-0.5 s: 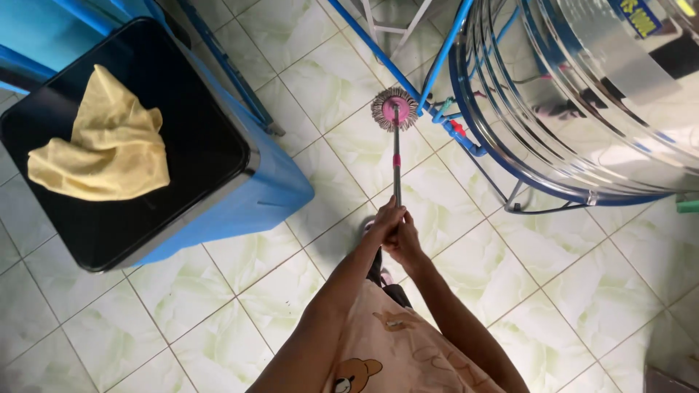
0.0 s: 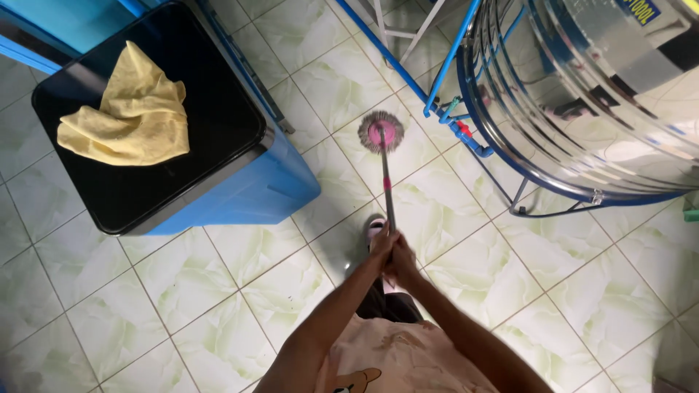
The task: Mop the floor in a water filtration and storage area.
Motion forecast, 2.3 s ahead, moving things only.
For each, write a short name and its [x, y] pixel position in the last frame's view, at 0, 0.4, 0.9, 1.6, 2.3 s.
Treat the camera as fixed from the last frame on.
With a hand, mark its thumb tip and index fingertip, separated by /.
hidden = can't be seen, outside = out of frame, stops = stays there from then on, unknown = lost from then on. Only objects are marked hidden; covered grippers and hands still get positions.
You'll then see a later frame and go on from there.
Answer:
spin mop with pink head and gray handle: [387, 178] [384, 180] [388, 145] [390, 125] [399, 67]
left hand: [398, 231]/[390, 219] [402, 239]/[391, 226] [408, 192]/[403, 190] [411, 167]/[408, 164] [414, 116]/[419, 121]
right hand: [392, 237]/[388, 231] [398, 245]/[393, 239] [404, 205]/[402, 190] [415, 171]/[415, 166] [423, 107]/[419, 104]

